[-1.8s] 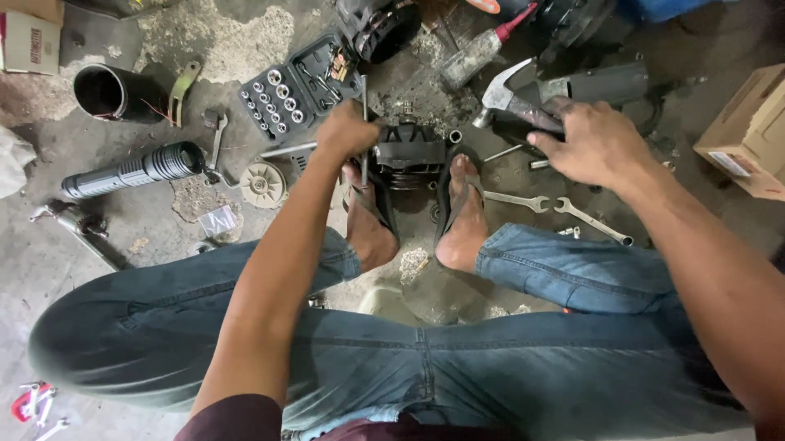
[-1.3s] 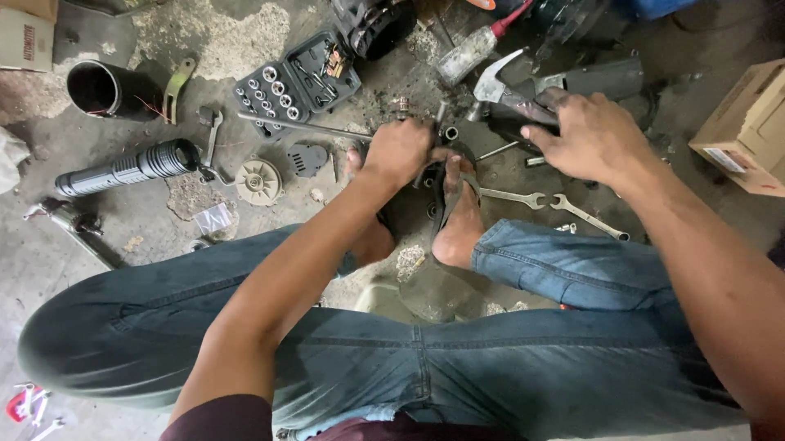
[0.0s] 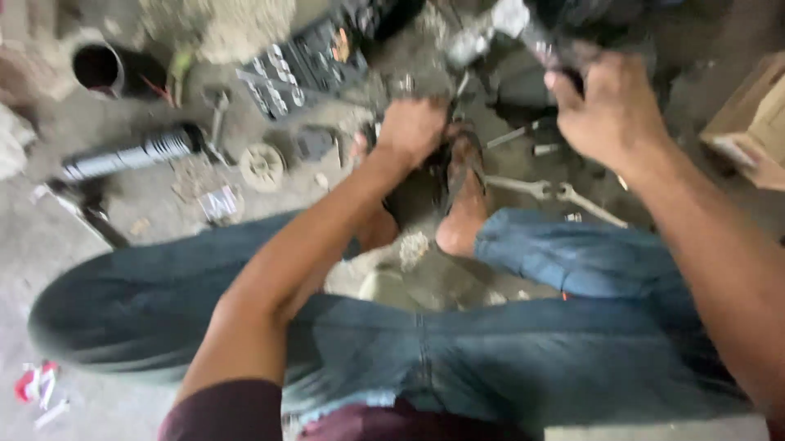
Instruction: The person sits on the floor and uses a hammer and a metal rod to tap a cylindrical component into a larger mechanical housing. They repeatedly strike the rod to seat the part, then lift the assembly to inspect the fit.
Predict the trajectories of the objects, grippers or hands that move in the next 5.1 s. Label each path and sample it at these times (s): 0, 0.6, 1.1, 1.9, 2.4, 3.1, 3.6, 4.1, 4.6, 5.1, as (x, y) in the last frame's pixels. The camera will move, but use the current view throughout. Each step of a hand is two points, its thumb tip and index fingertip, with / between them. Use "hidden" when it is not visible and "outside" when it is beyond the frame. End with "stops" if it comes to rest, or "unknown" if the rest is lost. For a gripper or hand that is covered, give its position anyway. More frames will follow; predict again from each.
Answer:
claw hammer: (546, 44) (541, 64) (527, 75) (510, 69) (490, 68) (541, 19) (528, 42) (520, 55) (512, 59) (517, 54)
T-handle metal rod wrench: (337, 98) (311, 118) (319, 134) (334, 119) (332, 125) (326, 98) (299, 132) (315, 137) (318, 128) (338, 103)
left hand: (452, 126)/(429, 116) (428, 117)/(383, 91) (390, 123)/(372, 121) (449, 129)/(423, 104) (447, 129)/(422, 116) (443, 117)/(424, 105) (422, 115)/(372, 116) (403, 122)/(369, 115) (400, 109)/(376, 79) (455, 123)/(426, 94)
right hand: (555, 81)/(549, 63) (561, 99)/(554, 81) (551, 106)/(546, 95) (537, 98)/(533, 85) (519, 93)/(519, 87) (539, 57)/(541, 44) (553, 70)/(547, 56) (542, 82)/(535, 67) (538, 85)/(533, 71) (546, 84)/(549, 69)

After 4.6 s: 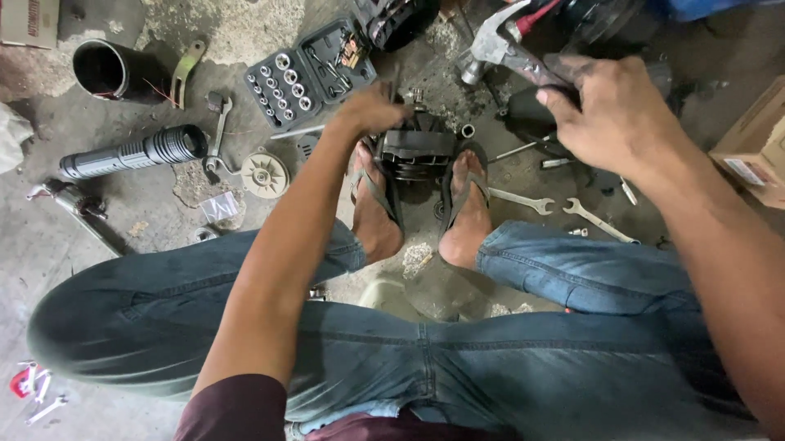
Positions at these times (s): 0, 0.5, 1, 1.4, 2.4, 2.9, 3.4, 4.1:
claw hammer: (527, 66) (533, 61) (529, 66) (558, 35) (565, 45) (546, 56) (540, 62) (541, 85)
T-handle metal rod wrench: (326, 127) (348, 103) (351, 102) (347, 109) (313, 116) (329, 116) stops
left hand: (410, 112)/(386, 80) (464, 127)/(436, 97) (459, 135)/(441, 110) (455, 139)/(438, 123) (439, 124)/(393, 102) (427, 127)/(388, 102) (419, 129)/(383, 110) (445, 135)/(404, 111)
right hand: (553, 93)/(549, 78) (562, 92)/(565, 76) (558, 93)/(552, 79) (578, 56)/(571, 59) (580, 82)/(587, 66) (562, 91)/(558, 71) (560, 100)/(552, 83) (564, 119)/(562, 105)

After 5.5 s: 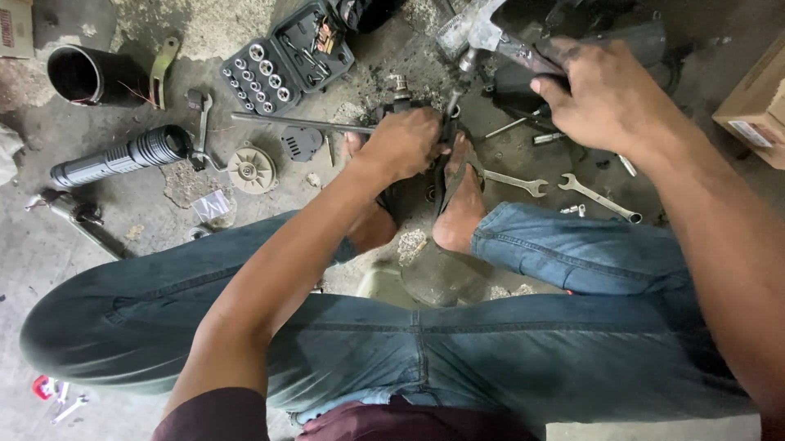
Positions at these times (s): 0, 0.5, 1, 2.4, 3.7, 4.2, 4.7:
claw hammer: (522, 54) (514, 63) (530, 58) (510, 173) (571, 170) stops
T-handle metal rod wrench: (336, 126) (336, 124) (338, 126) (247, 204) stops
black finned engine housing: (407, 145) (407, 145) (407, 145) (407, 145) (405, 125) (419, 116) (416, 118)
left hand: (437, 147)/(433, 132) (431, 146)/(430, 130) (443, 143)/(438, 137) (389, 110)/(369, 95) (380, 146)/(378, 107) (391, 143)/(382, 118) (386, 103)/(424, 81)
right hand: (549, 83)/(552, 72) (548, 80)/(540, 75) (559, 88)/(557, 65) (495, 128)/(498, 122) (448, 147)/(443, 133) (448, 144)/(464, 145) (407, 163)/(449, 144)

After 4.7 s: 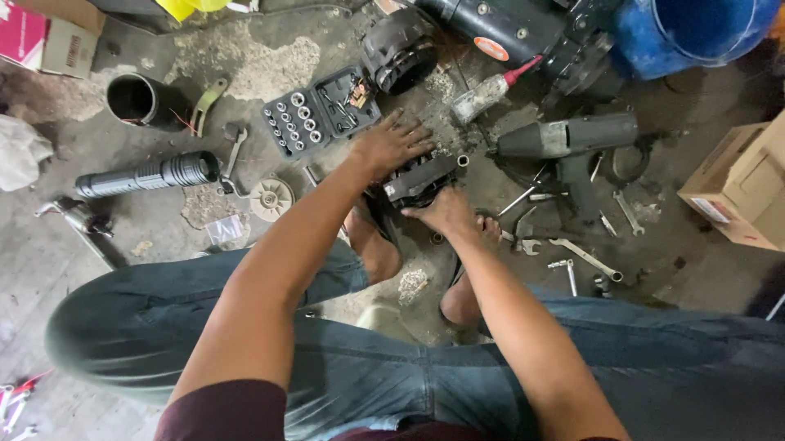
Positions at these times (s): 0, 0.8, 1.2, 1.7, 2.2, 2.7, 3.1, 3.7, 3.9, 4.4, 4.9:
claw hammer: (558, 233) (558, 233) (558, 233) (558, 233) (558, 233) hidden hidden hidden (552, 228) (649, 128) (524, 92)
T-handle metal rod wrench: (270, 235) (270, 235) (270, 235) (270, 235) (270, 235) (270, 235) (270, 235) (275, 228) (309, 206) (343, 182) (358, 170)
left hand: (393, 162)/(428, 148) (383, 189)/(408, 153) (375, 195)/(407, 156) (382, 190)/(407, 154) (410, 153)/(426, 147) (421, 196)/(424, 161) (415, 198)/(405, 163) (320, 214)/(314, 206) (344, 190)/(340, 187) (428, 180)/(417, 168) (437, 181)/(427, 167)
right hand: (407, 215)/(445, 202) (434, 211)/(443, 187) (437, 210)/(441, 197) (438, 205)/(444, 191) (409, 217)/(428, 204) (499, 213)/(521, 210) (724, 213)/(737, 176) (465, 173)/(436, 177) (462, 191)/(440, 191) (438, 217)/(456, 187) (546, 116)/(538, 96)

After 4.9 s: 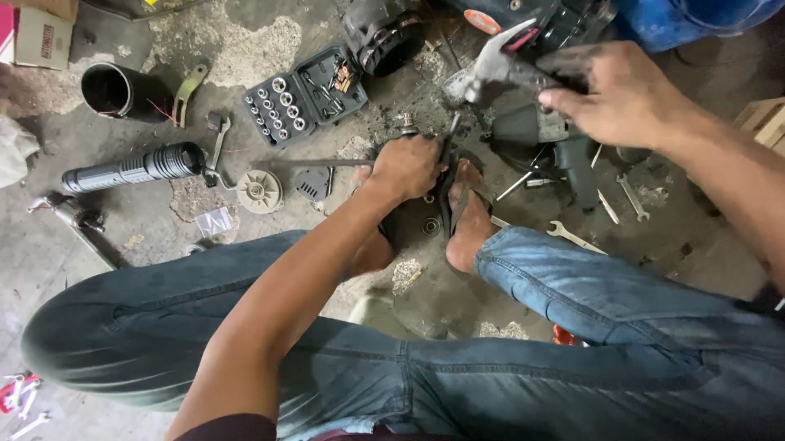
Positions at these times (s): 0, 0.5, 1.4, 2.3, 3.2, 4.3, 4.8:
claw hammer: (527, 75) (650, 74) (567, 34) (546, 96) (523, 116) (511, 75) (639, 42)
T-handle metal rod wrench: (346, 162) (342, 158) (344, 163) (313, 146) (313, 145) (347, 141) (353, 146)
left hand: (437, 168)/(427, 153) (437, 163)/(430, 146) (434, 169)/(427, 160) (431, 137)/(390, 127) (432, 149)/(386, 147) (447, 156)/(426, 151) (446, 165)/(433, 166)
right hand: (554, 99)/(546, 76) (631, 54)/(633, 63) (593, 57)/(590, 51) (571, 113)/(565, 98) (552, 129)/(544, 124) (543, 99)/(536, 79) (466, 217)/(458, 204)

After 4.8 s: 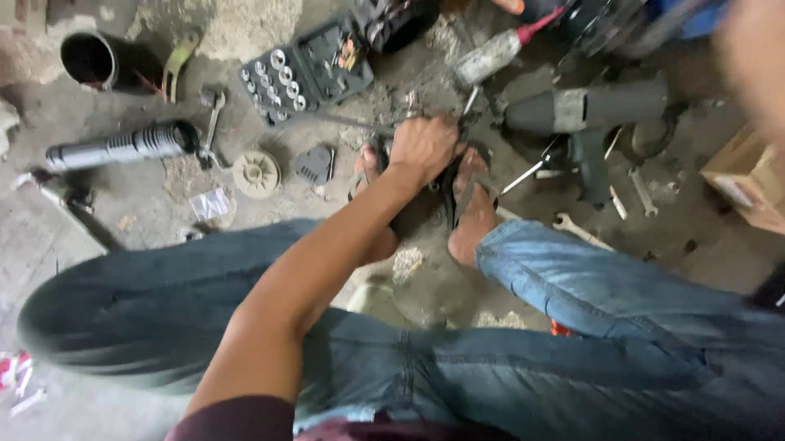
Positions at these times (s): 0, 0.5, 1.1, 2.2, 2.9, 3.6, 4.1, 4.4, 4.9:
claw hammer: (681, 18) outside (588, 42) (550, 75) (549, 85) (544, 83) (534, 52) (599, 15) (557, 48)
T-handle metal rod wrench: (362, 124) (356, 125) (326, 112) (326, 118) (332, 134) (346, 111) (346, 107) (345, 108) (341, 116)
left hand: (458, 146)/(443, 146) (454, 138)/(437, 135) (420, 121)/(404, 113) (430, 110)/(390, 115) (427, 126)/(403, 126) (466, 140)/(435, 132) (452, 148)/(431, 131) (451, 147)/(434, 127) (444, 149)/(427, 133)
right hand: (475, 201)/(468, 187) (659, 12)/(665, 8) (609, 70)/(601, 53) (574, 96)/(570, 82) (574, 105)/(571, 102) (571, 99)/(566, 90) (561, 76)/(563, 57) (613, 42)/(605, 36) (568, 83)/(575, 75)

